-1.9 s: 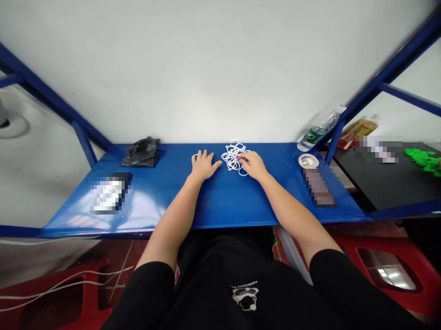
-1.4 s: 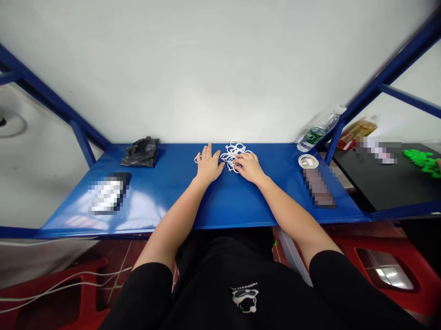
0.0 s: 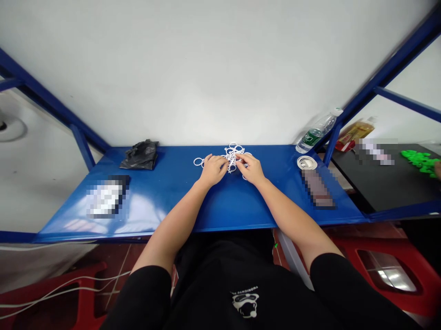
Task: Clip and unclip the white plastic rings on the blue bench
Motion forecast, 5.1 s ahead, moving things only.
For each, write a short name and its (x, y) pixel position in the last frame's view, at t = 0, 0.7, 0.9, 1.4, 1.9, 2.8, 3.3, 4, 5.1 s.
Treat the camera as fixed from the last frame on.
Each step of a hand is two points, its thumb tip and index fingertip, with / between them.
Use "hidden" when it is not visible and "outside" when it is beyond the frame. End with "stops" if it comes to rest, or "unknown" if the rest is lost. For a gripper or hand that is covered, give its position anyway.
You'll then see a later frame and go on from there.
white plastic ring: (232, 160) (227, 159) (222, 162) (225, 159) (229, 163) (231, 162) (232, 162) (203, 159) (203, 158)
left hand: (227, 164)/(229, 165) (224, 160)/(226, 163) (220, 158)/(223, 161) (217, 159)/(224, 154) (228, 164)/(229, 158) (231, 164)/(233, 163) (231, 163)/(233, 163) (201, 156)/(198, 154) (223, 157)/(225, 157)
right hand: (237, 162)/(233, 156) (236, 160)/(235, 161) (240, 158)/(237, 159) (240, 159)/(237, 153) (233, 165)/(228, 164) (233, 163)/(230, 163) (234, 162)/(231, 164) (237, 164)/(235, 162) (235, 163)/(231, 164)

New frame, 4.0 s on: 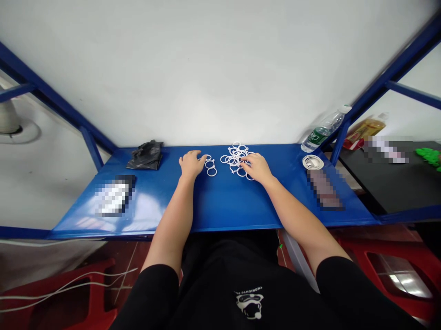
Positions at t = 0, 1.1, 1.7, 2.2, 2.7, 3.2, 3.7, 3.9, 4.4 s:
white plastic ring: hidden (236, 166) (235, 166) (234, 170) (234, 171) (198, 160) stops
white plastic ring: hidden hidden hidden hidden hidden (253, 174) (243, 170) (240, 169) (239, 169)
left hand: (205, 156)/(202, 154) (227, 156)/(229, 157) (235, 162)/(236, 164) (234, 165)/(237, 167) (232, 166)/(235, 169) (200, 159)/(195, 157) (239, 169)/(241, 168) (238, 166)/(238, 167) (237, 166)/(237, 168)
right hand: (241, 163)/(239, 161) (239, 163)/(235, 164) (240, 161)/(236, 160) (237, 164)/(234, 165) (235, 165)/(236, 165) (251, 171)/(252, 169) (242, 167)/(240, 168) (241, 166)/(235, 167) (238, 166)/(234, 167)

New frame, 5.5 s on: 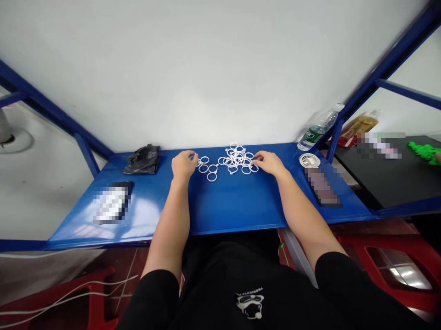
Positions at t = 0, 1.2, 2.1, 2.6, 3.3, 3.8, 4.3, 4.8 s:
white plastic ring: (254, 167) (234, 166) (234, 164) (197, 160) hidden hidden hidden hidden
left hand: (197, 155)/(195, 154) (233, 166)/(237, 166) (234, 163)/(234, 164) (200, 155)/(198, 153) (219, 167)/(207, 155) (214, 164)/(208, 152) (234, 165)/(235, 164) (234, 165)/(233, 167)
right hand: (253, 161)/(254, 158) (236, 166)/(233, 163) (238, 164)/(236, 166) (256, 154)/(252, 154) (250, 160)/(245, 156) (249, 155)/(242, 150) (237, 164)/(231, 162) (236, 165)/(233, 166)

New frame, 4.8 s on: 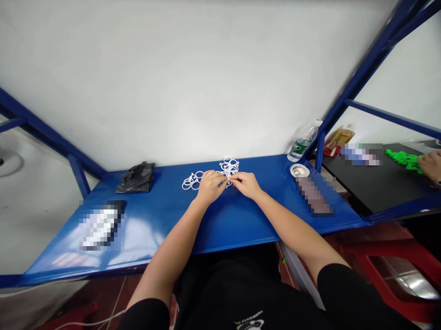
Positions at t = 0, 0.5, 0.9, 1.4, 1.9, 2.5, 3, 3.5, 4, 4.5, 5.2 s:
white plastic ring: (228, 181) (213, 175) (196, 179) hidden hidden hidden hidden hidden hidden hidden hidden
white plastic ring: hidden (241, 184) (241, 184) (237, 177) (232, 180) (229, 182) (216, 175) (197, 180) hidden hidden hidden
white plastic ring: hidden hidden hidden hidden hidden hidden hidden (243, 178) (236, 180) (229, 181) (195, 178)
left hand: (228, 179)/(227, 181) (213, 177)/(214, 178) (199, 177)/(198, 181) (221, 179)/(220, 177) (231, 182)/(232, 178) (228, 180)/(229, 181) (217, 173)/(219, 174) (196, 176)/(199, 175) (219, 176)/(219, 174) (231, 181)/(229, 183) (193, 175)/(192, 178)
right hand: (230, 179)/(227, 180) (239, 175)/(236, 163) (246, 181)/(243, 179) (242, 179)/(241, 179) (234, 180)/(231, 179) (230, 179)/(230, 180) (236, 172)/(234, 170) (244, 182)/(237, 176) (242, 181)/(240, 182) (229, 180)/(230, 180) (235, 180)/(232, 176)

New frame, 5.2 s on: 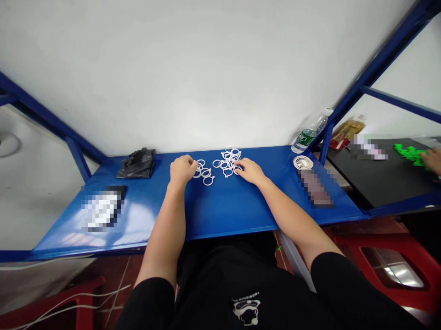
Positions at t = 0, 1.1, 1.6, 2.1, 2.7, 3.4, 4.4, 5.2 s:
white plastic ring: (238, 169) (229, 171) (229, 174) (203, 165) hidden hidden hidden hidden
white plastic ring: hidden hidden hidden (237, 168) (236, 166) (228, 171) (210, 164) hidden
left hand: (194, 163)/(192, 166) (229, 168)/(233, 172) (229, 170)/(225, 180) (201, 160)/(204, 165) (223, 165)/(223, 164) (226, 168)/(229, 170) (214, 160)/(214, 161) (222, 169)/(223, 167)
right hand: (236, 170)/(234, 165) (230, 167)/(230, 166) (228, 169)/(231, 170) (241, 162)/(240, 161) (239, 164)/(235, 163) (230, 168)/(229, 169) (234, 168)/(231, 166) (228, 173)/(223, 173)

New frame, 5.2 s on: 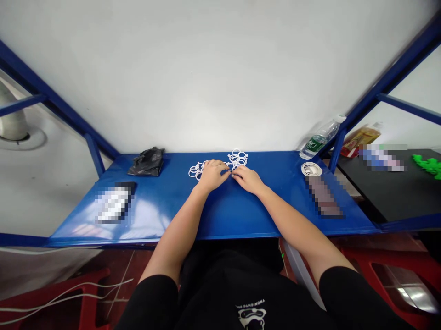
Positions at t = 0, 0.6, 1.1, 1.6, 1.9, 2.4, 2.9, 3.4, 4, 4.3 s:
white plastic ring: (232, 171) (237, 168) (236, 173) (235, 174) (214, 166) (207, 165) hidden hidden hidden hidden
white plastic ring: hidden hidden hidden hidden hidden (246, 166) (244, 165) (236, 176) (234, 172) (235, 172)
left hand: (228, 171)/(229, 169) (233, 176)/(236, 170) (234, 172)/(235, 172) (232, 171)/(233, 172) (213, 163)/(215, 163) (205, 167)/(205, 168) (216, 161)/(215, 164) (236, 174)/(235, 178) (236, 171)/(233, 171) (236, 170)/(234, 171)
right hand: (233, 176)/(229, 175) (238, 170)/(236, 169) (237, 171)/(232, 171) (236, 170)/(232, 170) (244, 168)/(241, 165) (250, 168)/(246, 159) (248, 165)/(245, 163) (240, 172)/(231, 170) stops

